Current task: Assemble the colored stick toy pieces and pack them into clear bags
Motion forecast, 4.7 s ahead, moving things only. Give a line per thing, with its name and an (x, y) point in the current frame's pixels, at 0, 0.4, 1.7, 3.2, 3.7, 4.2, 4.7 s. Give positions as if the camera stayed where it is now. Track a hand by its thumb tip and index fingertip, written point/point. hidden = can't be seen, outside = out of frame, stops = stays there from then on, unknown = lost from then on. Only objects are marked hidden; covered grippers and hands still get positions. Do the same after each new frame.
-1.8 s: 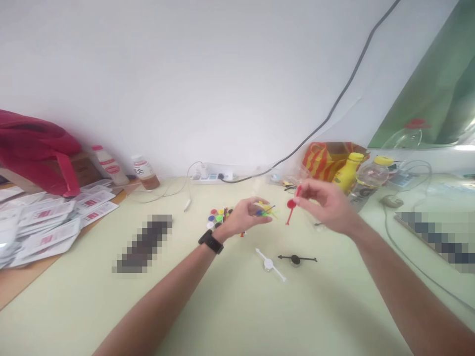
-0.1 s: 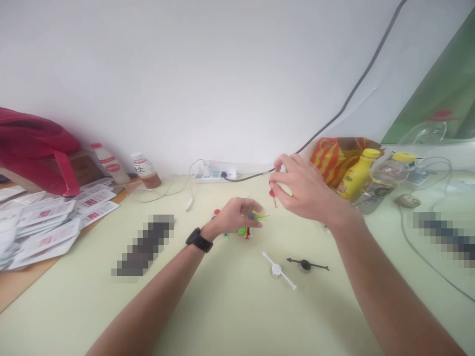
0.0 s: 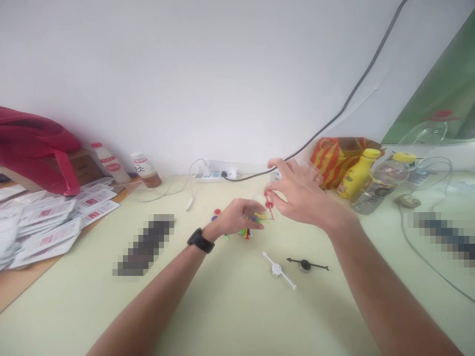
clear bag of stick toys: (258, 211) (258, 207) (260, 210) (251, 207) (260, 207) (261, 208) (271, 240)
assembled red stick toy: (269, 205) (258, 210) (262, 212) hidden (261, 211) (261, 213) (272, 251)
assembled black stick toy: (305, 263) (305, 263) (271, 179) (243, 202) (250, 207) (250, 208) (259, 244)
assembled white stick toy: (276, 269) (276, 269) (276, 269) (263, 221) (273, 186) (268, 205) (279, 246)
left hand: (265, 229)/(266, 213) (268, 222)/(266, 207) (272, 227)/(268, 211) (261, 216)/(258, 207) (270, 225)/(266, 210) (272, 228)/(268, 213) (272, 278)/(269, 229)
right hand: (273, 191)/(273, 203) (290, 172)/(287, 178) (280, 174)/(278, 176) (264, 215)/(261, 221) (278, 183)/(272, 186) (283, 193)/(281, 188) (289, 227)/(286, 233)

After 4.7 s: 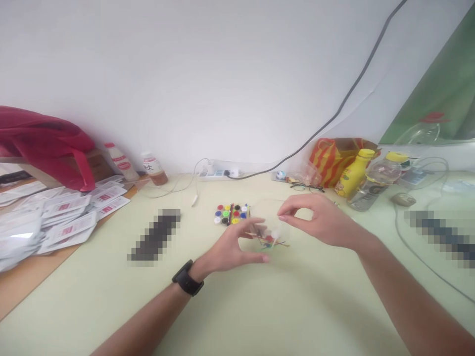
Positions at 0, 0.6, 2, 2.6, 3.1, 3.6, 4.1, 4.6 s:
clear bag of stick toys: (269, 229) (268, 244) (268, 250) (264, 251) (265, 262) (263, 266) (263, 267) (264, 270)
assembled red stick toy: (269, 239) (268, 250) (265, 251) (264, 257) (264, 261) (262, 266) (263, 270) (264, 271)
assembled black stick toy: (258, 233) (262, 244) (258, 245) (255, 248) (261, 249) (257, 257) (259, 259) (259, 263)
assembled white stick toy: (275, 235) (276, 247) (273, 254) (272, 256) (274, 262) (272, 265) (274, 269) (275, 271)
left hand: (269, 263)/(268, 221) (251, 243)/(255, 215) (270, 262)/(268, 256) (270, 260)/(264, 259) (267, 255)/(268, 244) (261, 243)/(259, 244) stops
right hand: (284, 217)/(282, 223) (283, 227)/(280, 232) (267, 245)/(260, 234) (266, 251)/(264, 242) (275, 246)/(262, 227) (269, 239)/(266, 230) (274, 244)/(276, 239) (266, 248)/(268, 237)

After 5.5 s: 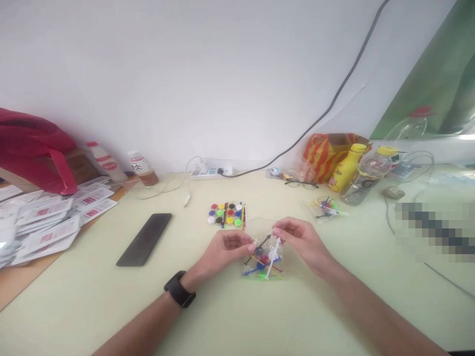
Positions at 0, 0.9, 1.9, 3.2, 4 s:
clear bag of stick toys: (263, 255) (261, 265) (258, 264) (257, 258) (256, 255)
assembled red stick toy: (264, 259) (261, 272) (258, 270) (257, 261) (255, 256)
assembled black stick toy: (259, 251) (255, 264) (252, 260) (250, 251) (249, 248)
assembled white stick toy: (273, 255) (272, 268) (267, 266) (265, 258) (264, 253)
left hand: (256, 250)/(253, 249) (247, 234)/(248, 232) (246, 234)/(247, 236) (246, 236)/(246, 231) (247, 238)/(245, 236)

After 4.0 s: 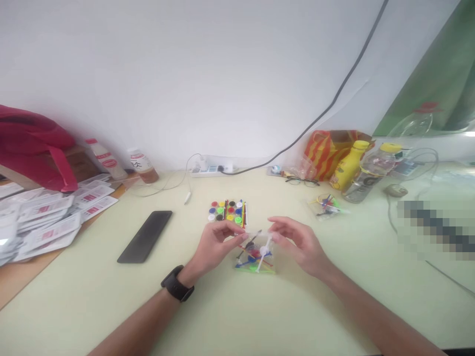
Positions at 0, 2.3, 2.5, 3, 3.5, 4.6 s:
clear bag of stick toys: (256, 253) (355, 235) (367, 230) stops
left hand: (248, 236)/(246, 234) (260, 251)/(251, 260) (260, 250)/(250, 259) (260, 252)/(250, 262) (251, 238)/(248, 244) (265, 221)/(260, 208)
right hand: (273, 236)/(266, 230) (357, 263)/(348, 250) (347, 247)/(341, 229) (323, 229)/(314, 213) (337, 233)/(326, 211) (280, 220)/(268, 216)

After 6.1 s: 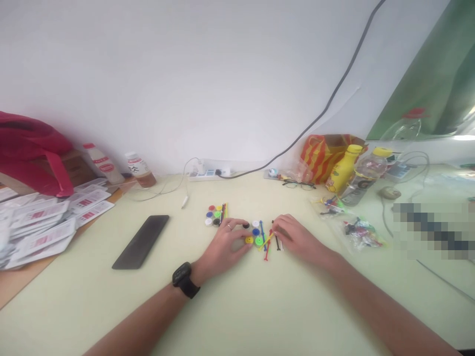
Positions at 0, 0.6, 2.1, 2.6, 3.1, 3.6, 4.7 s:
yellow disc: (249, 239) (244, 232) (254, 239) (258, 241) (258, 244) (258, 240) (259, 240)
yellow stick: (269, 237) (272, 239) (246, 243) (249, 243) (257, 247) (259, 252) (260, 250)
red stick: (267, 248) (266, 258) stops
left hand: (250, 244)/(255, 240) (250, 236)/(250, 232) (260, 247)/(261, 237) (257, 247)/(260, 239) (259, 250)/(262, 246) (257, 245)/(257, 236) (256, 243)/(257, 237)
right hand: (276, 233)/(273, 236) (278, 233)/(278, 240) (267, 244)/(265, 248) (268, 244)/(263, 244) (268, 239)/(265, 241) (276, 238)/(264, 237) (273, 243)/(273, 216)

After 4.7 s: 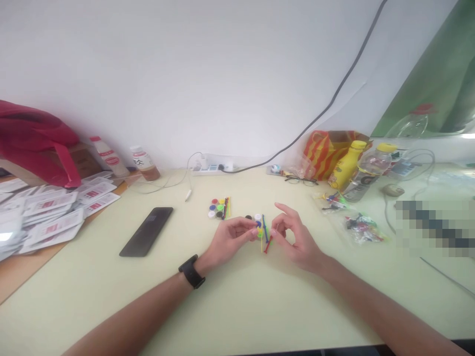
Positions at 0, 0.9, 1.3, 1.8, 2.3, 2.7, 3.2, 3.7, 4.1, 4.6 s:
yellow disc: (260, 231) (261, 233) (262, 232) (261, 232) (262, 232) (263, 232) (288, 206) stops
green disc: hidden hidden hidden hidden hidden hidden (260, 233) (256, 236) (256, 233) (250, 225)
left hand: (258, 234)/(259, 228) (260, 237)/(260, 231) (260, 237)/(260, 232) (260, 237)/(259, 231) (260, 239)/(259, 232) (263, 241)/(262, 230) (254, 235)/(260, 224) (257, 241)/(261, 238) (256, 237)/(259, 233) (254, 230)/(258, 223)
right hand: (274, 234)/(275, 208) (268, 237)/(272, 236) (267, 239)/(266, 233) (277, 224)/(281, 248) (266, 237)/(266, 230) (266, 234)/(266, 237) (290, 208)/(287, 203) (288, 212)/(285, 211) (267, 230)/(265, 232) (267, 226)/(265, 229)

